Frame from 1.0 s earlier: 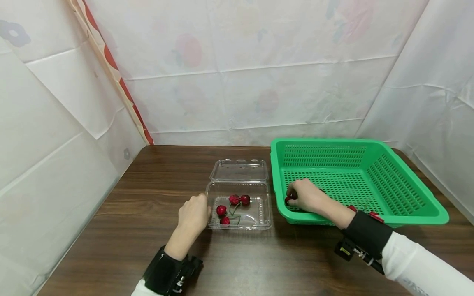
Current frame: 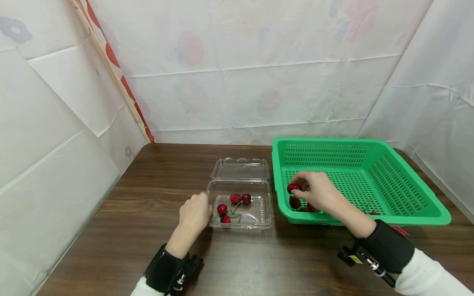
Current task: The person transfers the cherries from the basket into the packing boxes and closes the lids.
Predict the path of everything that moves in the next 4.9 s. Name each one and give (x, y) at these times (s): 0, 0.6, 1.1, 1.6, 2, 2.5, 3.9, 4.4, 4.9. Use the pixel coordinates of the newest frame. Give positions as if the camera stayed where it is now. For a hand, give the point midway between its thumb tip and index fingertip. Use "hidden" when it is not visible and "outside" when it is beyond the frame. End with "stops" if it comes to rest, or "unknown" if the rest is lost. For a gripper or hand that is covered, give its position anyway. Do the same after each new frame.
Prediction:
pair of red cherries: (293, 191) (293, 186) (285, 182) (270, 184) (255, 192) (247, 202) (246, 216) (246, 217) (243, 219)
right hand: (287, 191) (286, 187) (278, 185) (261, 188) (246, 195) (237, 205) (241, 217) (239, 218) (236, 215)

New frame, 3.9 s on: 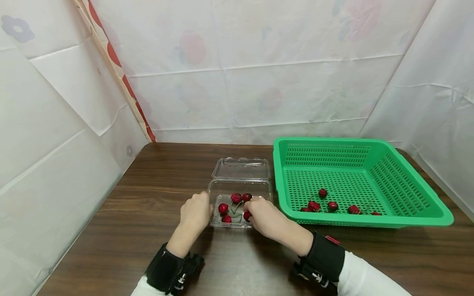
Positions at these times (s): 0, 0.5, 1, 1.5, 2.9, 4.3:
right hand: (242, 217) (240, 218) (237, 215) (238, 216) (290, 205) (320, 195)

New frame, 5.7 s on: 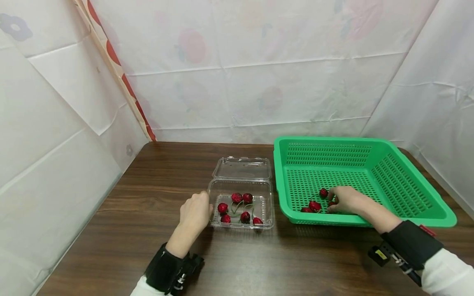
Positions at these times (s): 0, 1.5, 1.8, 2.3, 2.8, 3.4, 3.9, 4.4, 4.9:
pair of red cherries: (333, 200) (330, 193) (331, 188) (332, 182) (326, 184) (308, 194) (280, 198) (258, 204) (252, 207)
right hand: (323, 208) (322, 198) (323, 192) (323, 185) (317, 188) (298, 197) (269, 202) (248, 207) (242, 211)

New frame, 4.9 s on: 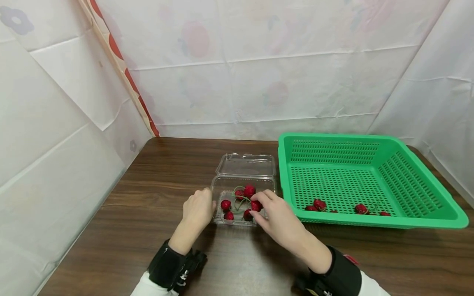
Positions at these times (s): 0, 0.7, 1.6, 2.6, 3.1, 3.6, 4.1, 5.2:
right hand: (245, 209) (244, 211) (241, 204) (242, 205) (238, 207) (240, 211) (252, 208) (300, 200)

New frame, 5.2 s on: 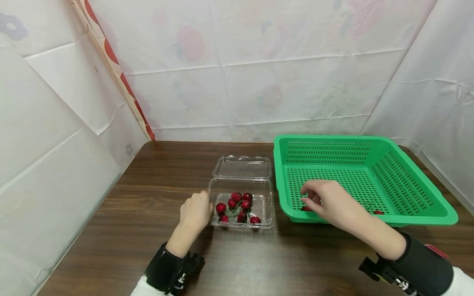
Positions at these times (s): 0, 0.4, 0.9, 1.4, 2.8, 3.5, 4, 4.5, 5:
pair of red cherries: (313, 203) (313, 203) (313, 203) (313, 203) (313, 204) (312, 204) (313, 203) (312, 200) (308, 194)
right hand: (296, 200) (306, 197) (310, 198) (314, 202) (320, 213) (317, 208) (315, 196) (318, 188) (317, 182)

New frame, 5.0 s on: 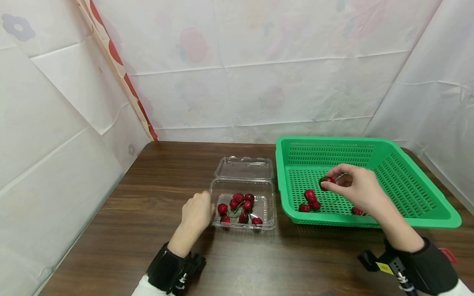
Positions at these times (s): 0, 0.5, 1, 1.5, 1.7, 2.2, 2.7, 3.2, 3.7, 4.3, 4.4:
pair of red cherries: (310, 196) (290, 197) (270, 199) (261, 200) (259, 200) (257, 203) (256, 206) hidden hidden hidden hidden
right hand: (319, 183) (300, 182) (275, 181) (262, 185) (258, 186) (252, 191) (252, 192) (250, 197) (252, 201) stops

